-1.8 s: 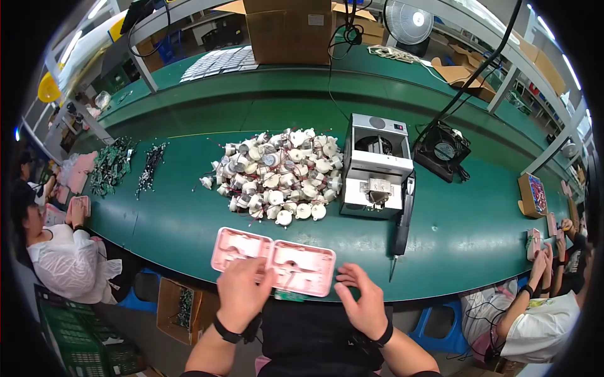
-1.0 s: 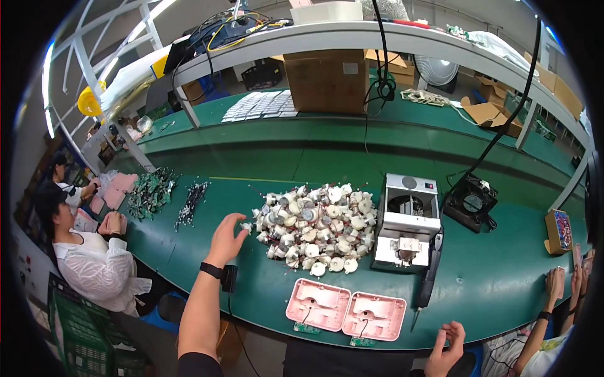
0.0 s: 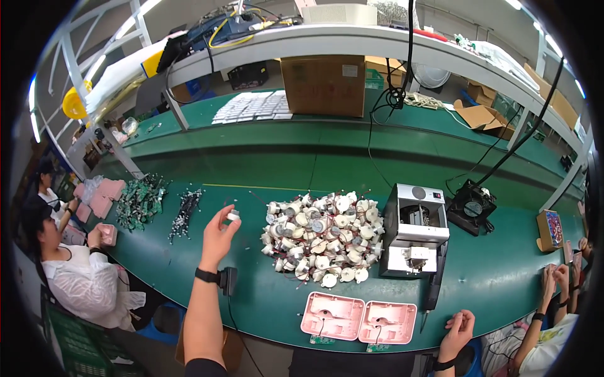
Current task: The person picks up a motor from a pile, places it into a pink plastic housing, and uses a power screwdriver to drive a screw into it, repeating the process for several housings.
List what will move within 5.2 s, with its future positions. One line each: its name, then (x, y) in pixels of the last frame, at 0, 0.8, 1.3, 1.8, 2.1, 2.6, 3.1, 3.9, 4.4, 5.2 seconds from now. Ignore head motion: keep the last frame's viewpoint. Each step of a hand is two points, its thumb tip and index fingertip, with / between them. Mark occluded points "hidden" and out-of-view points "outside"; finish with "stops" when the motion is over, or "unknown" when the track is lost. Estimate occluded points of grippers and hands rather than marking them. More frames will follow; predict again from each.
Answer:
small white and silver motor: (233, 217) (389, 371) (399, 343) (400, 342) (403, 340) (410, 328) (381, 325) stops
small white and silver motor: hidden hidden hidden hidden hidden hidden hidden (332, 360) (350, 360) (344, 363)
left hand: (240, 226)/(235, 211) outside/(390, 366) (367, 361)/(379, 334) (359, 354)/(375, 333) (360, 353)/(375, 333) (365, 359)/(379, 338) (366, 359)/(378, 339) (360, 371)/(346, 320) (361, 374)/(357, 337) (345, 374)/(351, 353)
right hand: (460, 314)/(461, 311) outside/(385, 362) (399, 349)/(401, 338) (398, 348)/(406, 334) (399, 346)/(408, 334) (408, 335)/(415, 319) (384, 335)/(386, 322) (388, 340)/(387, 330) (356, 354)/(358, 351) (350, 375)/(354, 369)

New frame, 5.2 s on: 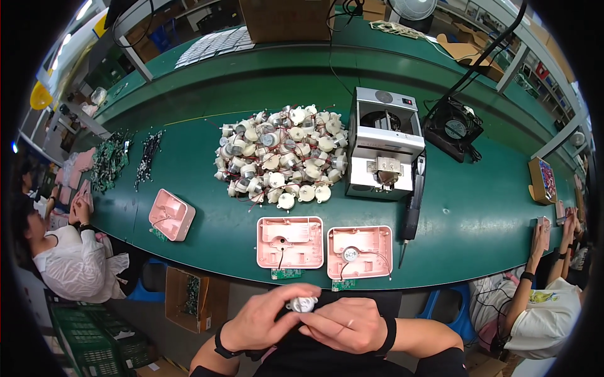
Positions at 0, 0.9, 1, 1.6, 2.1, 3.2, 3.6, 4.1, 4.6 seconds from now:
pink plastic housing: (290, 242) (290, 242) (290, 242) (302, 238) (302, 234) stops
pink plastic housing: (360, 252) (360, 252) (360, 252) (365, 248) (365, 236) stops
small white and silver motor: (350, 254) (350, 254) (350, 254) (356, 251) (356, 239) stops
small white and silver motor: (302, 304) (282, 243) (283, 242) (289, 240) stops
black power screwdriver: (414, 201) (414, 201) (414, 201) (414, 201) (414, 201) (476, 151) (438, 128) (428, 232) (413, 228)
left hand: (307, 318)/(310, 292) (277, 253)/(279, 236) (277, 253)/(279, 235) (286, 247)/(289, 232) (285, 247)/(287, 228) (352, 285)/(350, 246) (353, 280)/(353, 244) stops
right hand: (311, 320)/(313, 313) (436, 235)/(443, 223) (435, 226)/(442, 214) (392, 243)/(396, 236) (394, 227)/(403, 220) (458, 125)/(458, 117) (417, 106)/(422, 102) (396, 224)/(413, 203) (377, 228)/(397, 206)

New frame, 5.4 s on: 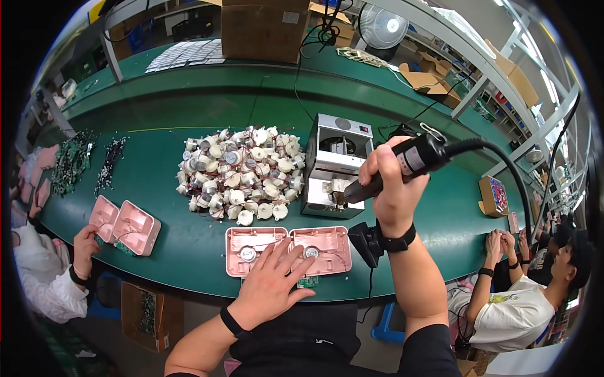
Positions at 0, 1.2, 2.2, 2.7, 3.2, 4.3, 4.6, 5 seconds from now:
pink plastic housing: (255, 251) (255, 251) (257, 251) (292, 253) (299, 253) stops
pink plastic housing: (320, 251) (320, 251) (320, 251) (351, 246) hidden (353, 252) stops
small white and silver motor: (311, 253) (311, 253) (311, 253) (346, 251) hidden (353, 252) stops
small white and silver motor: (247, 254) (247, 254) (246, 253) (284, 255) (293, 255) stops
black power screwdriver: (398, 167) (338, 241) (409, 178) (405, 272) (352, 248) (397, 165) (380, 216) (403, 158)
left hand: (312, 292)/(309, 258) (312, 293)/(306, 262) (238, 257)/(224, 234) (274, 260)/(259, 232) (289, 260)/(271, 228) (294, 263)/(272, 228) stops
right hand: (383, 149)/(389, 140) (306, 247)/(321, 227) (395, 157)/(396, 154) (387, 273)/(390, 242) (319, 248)/(335, 226) (389, 147)/(393, 140) (387, 191)/(384, 179) (406, 134)/(403, 132)

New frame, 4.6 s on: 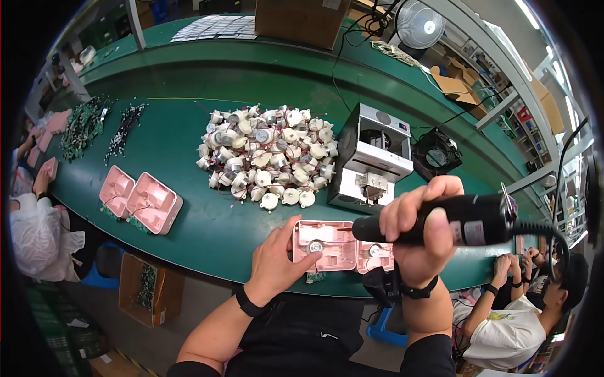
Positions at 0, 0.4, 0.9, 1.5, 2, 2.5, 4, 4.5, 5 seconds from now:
pink plastic housing: (325, 245) (325, 246) (321, 244) (311, 245) (328, 247) (343, 250) (470, 220) stops
pink plastic housing: (376, 254) (376, 254) (376, 254) hidden hidden (403, 251) (490, 231) stops
small white and silver motor: (316, 247) (316, 247) (315, 247) (319, 248) (324, 248) (335, 251) (469, 220) stops
black power screwdriver: (438, 222) (450, 166) (405, 241) (360, 243) (421, 238) (235, 238) (352, 262) (428, 272) (438, 258)
pink plastic housing: (154, 203) (154, 203) (154, 203) (154, 203) (154, 203) (154, 203) (154, 203) (154, 203) (188, 221)
pink plastic housing: (117, 191) (117, 191) (117, 191) (117, 191) (117, 191) (117, 191) (117, 191) (117, 191) (136, 199)
left hand: (317, 255)/(300, 217) (317, 254)/(299, 217) (316, 255)/(300, 218) (312, 255)/(299, 219) (312, 273)/(293, 225) (261, 288)/(257, 277) (338, 303)/(326, 288) (176, 214)/(161, 204) (162, 218)/(157, 217)
right hand: (439, 197)/(435, 184) (454, 142)/(450, 140) (383, 243)/(390, 211) (315, 246)/(334, 220) (389, 238)/(397, 215) (342, 259)/(362, 259) (403, 269)/(401, 237) (442, 266)/(432, 249) (431, 248)/(441, 238)

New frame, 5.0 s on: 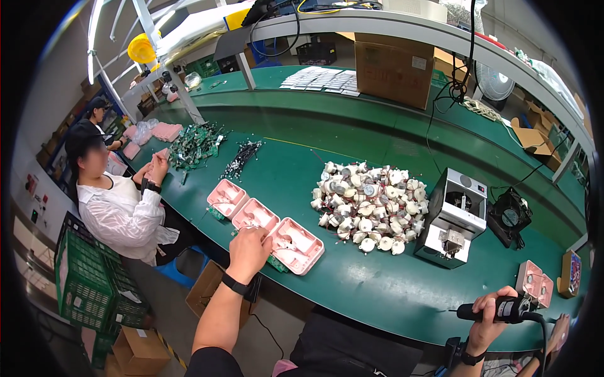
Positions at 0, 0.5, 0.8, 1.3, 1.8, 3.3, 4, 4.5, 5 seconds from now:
black power screwdriver: (494, 309) (508, 302) (510, 308) (509, 303) (511, 299) (513, 293) (510, 294) (511, 288) (502, 295)
pink plastic housing: (295, 246) (366, 282) (406, 294) (419, 299) stops
pink plastic housing: (255, 218) (315, 260) (358, 272) (371, 277) stops
small white and silver motor: hidden hidden hidden hidden hidden (306, 208) (293, 177) (362, 272) (412, 303)
left hand: (271, 239)/(266, 237) (338, 283)/(334, 275) (379, 294)/(377, 282) (393, 308)/(394, 282) (380, 317)/(413, 281) (307, 214)/(304, 202) (296, 180)/(299, 168) (357, 279)/(358, 261) (405, 309)/(413, 296)
right hand: (490, 299)/(501, 291) (505, 289)/(515, 284) (507, 295)/(516, 290) (504, 291)/(513, 286) (506, 287)/(513, 283) (512, 281)/(517, 276) (509, 280)/(513, 278) (505, 275)/(511, 271) (486, 286)/(499, 278)

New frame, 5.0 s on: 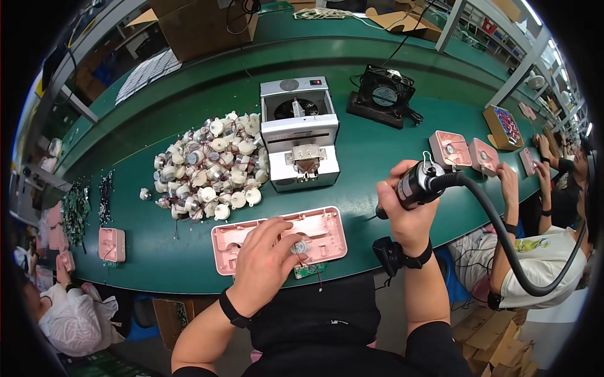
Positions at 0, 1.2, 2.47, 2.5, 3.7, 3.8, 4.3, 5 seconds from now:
black power screwdriver: (412, 188) (349, 88) (344, 224) (340, 225) (342, 104) (342, 101) (329, 218) (320, 225)
left hand: (300, 256)/(297, 240) (300, 275)/(301, 244) (290, 265)/(303, 243) (290, 265)/(303, 243) (299, 271)/(287, 218) (302, 270)/(288, 217) (309, 261)/(291, 211) (308, 257)/(293, 215)
right hand: (379, 187)/(393, 170) (313, 74)/(322, 74) (302, 230)/(323, 199) (299, 231)/(320, 200) (312, 92)/(323, 76) (312, 91)/(323, 78) (292, 225)/(310, 189) (281, 235)/(294, 205)

